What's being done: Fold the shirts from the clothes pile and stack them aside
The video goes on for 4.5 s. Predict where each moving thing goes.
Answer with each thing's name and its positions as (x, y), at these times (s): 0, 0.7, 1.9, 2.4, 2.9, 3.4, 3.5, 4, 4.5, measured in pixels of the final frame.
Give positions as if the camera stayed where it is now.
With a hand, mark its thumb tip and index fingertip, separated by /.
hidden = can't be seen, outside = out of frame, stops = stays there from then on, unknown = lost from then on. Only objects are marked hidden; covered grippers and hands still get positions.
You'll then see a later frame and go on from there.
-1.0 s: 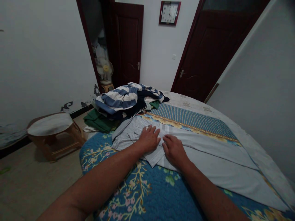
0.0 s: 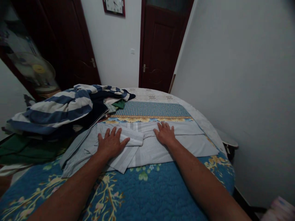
light gray striped polo shirt: (145, 144) (146, 145) (146, 144) (146, 143) (147, 143) (154, 145) (153, 146) (153, 145) (145, 145)
left hand: (128, 137)/(121, 128) (134, 145)/(137, 143) (133, 139)/(132, 134) (124, 137)/(116, 129) (117, 135)/(109, 131) (116, 138)/(111, 131) (118, 135)/(113, 128) (118, 128)/(106, 123) (118, 127)/(105, 123)
right hand: (154, 129)/(158, 123) (164, 136)/(164, 137) (159, 135)/(158, 131) (179, 126)/(182, 122) (185, 125)/(189, 121) (176, 132)/(176, 126) (177, 131)/(176, 126) (144, 135)/(143, 126) (153, 129)/(155, 122)

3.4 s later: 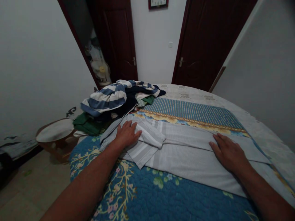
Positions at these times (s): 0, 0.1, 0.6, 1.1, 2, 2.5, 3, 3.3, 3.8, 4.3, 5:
light gray striped polo shirt: (177, 150) (176, 151) (176, 150) (167, 147) (165, 143) (166, 144) (165, 143) (164, 143) (164, 144) (162, 143) (155, 142)
left hand: (140, 131)/(137, 123) (142, 129)/(139, 121) (143, 122)/(135, 115) (143, 121)/(134, 115) (152, 130)/(150, 122) (155, 136)/(152, 125) stops
right hand: (212, 144)/(212, 136) (212, 143)/(213, 136) (167, 136)/(168, 126) (179, 132)/(183, 125) (284, 160)/(276, 154) (271, 154)/(268, 161) (262, 154)/(260, 156) (263, 150)/(262, 156) (256, 153)/(251, 152) (239, 140)/(239, 138) (188, 139)/(188, 137)

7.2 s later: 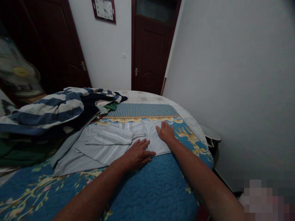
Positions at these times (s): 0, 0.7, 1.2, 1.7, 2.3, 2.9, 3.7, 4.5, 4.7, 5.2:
light gray striped polo shirt: (118, 142) (122, 144) (123, 143) (119, 144) (109, 147) (108, 144) (108, 144) (104, 145) stops
left hand: (149, 160)/(155, 155) (114, 133)/(117, 132) (106, 134)/(108, 135) (108, 135)/(110, 135) (112, 136)/(114, 134) (118, 144)/(124, 136) (118, 145)/(123, 136) (119, 143)/(121, 139) (131, 146)/(133, 138) (128, 147)/(126, 137)
right hand: (157, 127)/(162, 122) (170, 138)/(171, 132) (165, 131)/(168, 133) (151, 122)/(154, 124) (125, 132)/(127, 135) (134, 135)/(136, 129) (134, 123)/(138, 123) (134, 154)/(136, 140) (133, 158)/(136, 143) (137, 154)/(136, 144)

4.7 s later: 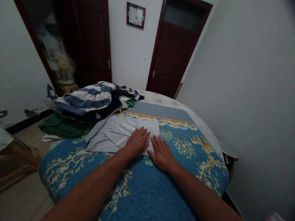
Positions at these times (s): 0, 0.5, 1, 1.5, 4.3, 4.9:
light gray striped polo shirt: (124, 134) (125, 136) (126, 135) (125, 135) (130, 137) (156, 137)
left hand: (148, 140)/(149, 133) (144, 140)/(143, 131) (142, 131)/(140, 123) (132, 131)/(134, 126) (130, 129)/(133, 127) (127, 126)/(124, 123)
right hand: (148, 151)/(151, 139) (152, 148)/(152, 140) (154, 145)/(153, 138) (151, 148)/(151, 140) unknown

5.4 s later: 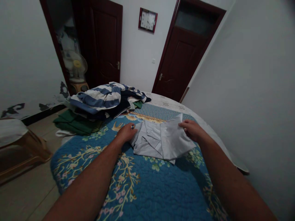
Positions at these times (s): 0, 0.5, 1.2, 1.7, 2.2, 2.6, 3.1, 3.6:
light gray striped polo shirt: (161, 139) (147, 140) (146, 137) stops
left hand: (136, 130)/(134, 125) (134, 123)/(135, 129) (137, 131)/(134, 133) (135, 135)/(132, 135) (147, 137)/(149, 129) (149, 141)/(144, 130) stops
right hand: (178, 125)/(181, 125) (142, 119)/(144, 120) (156, 135)/(155, 130) (159, 135)/(157, 130) (154, 137)/(154, 128) (151, 136)/(152, 128) (148, 127)/(150, 123) (153, 123)/(155, 119)

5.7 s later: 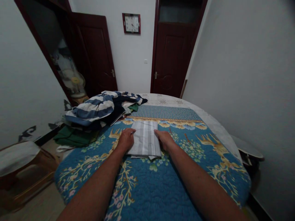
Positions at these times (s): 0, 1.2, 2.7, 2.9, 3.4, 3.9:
light gray striped polo shirt: (145, 138) (154, 135) (155, 137) stops
left hand: (132, 134)/(136, 131) (132, 129)/(133, 126) (150, 138)/(146, 130) (147, 137)/(143, 130) (139, 131)/(135, 127) unknown

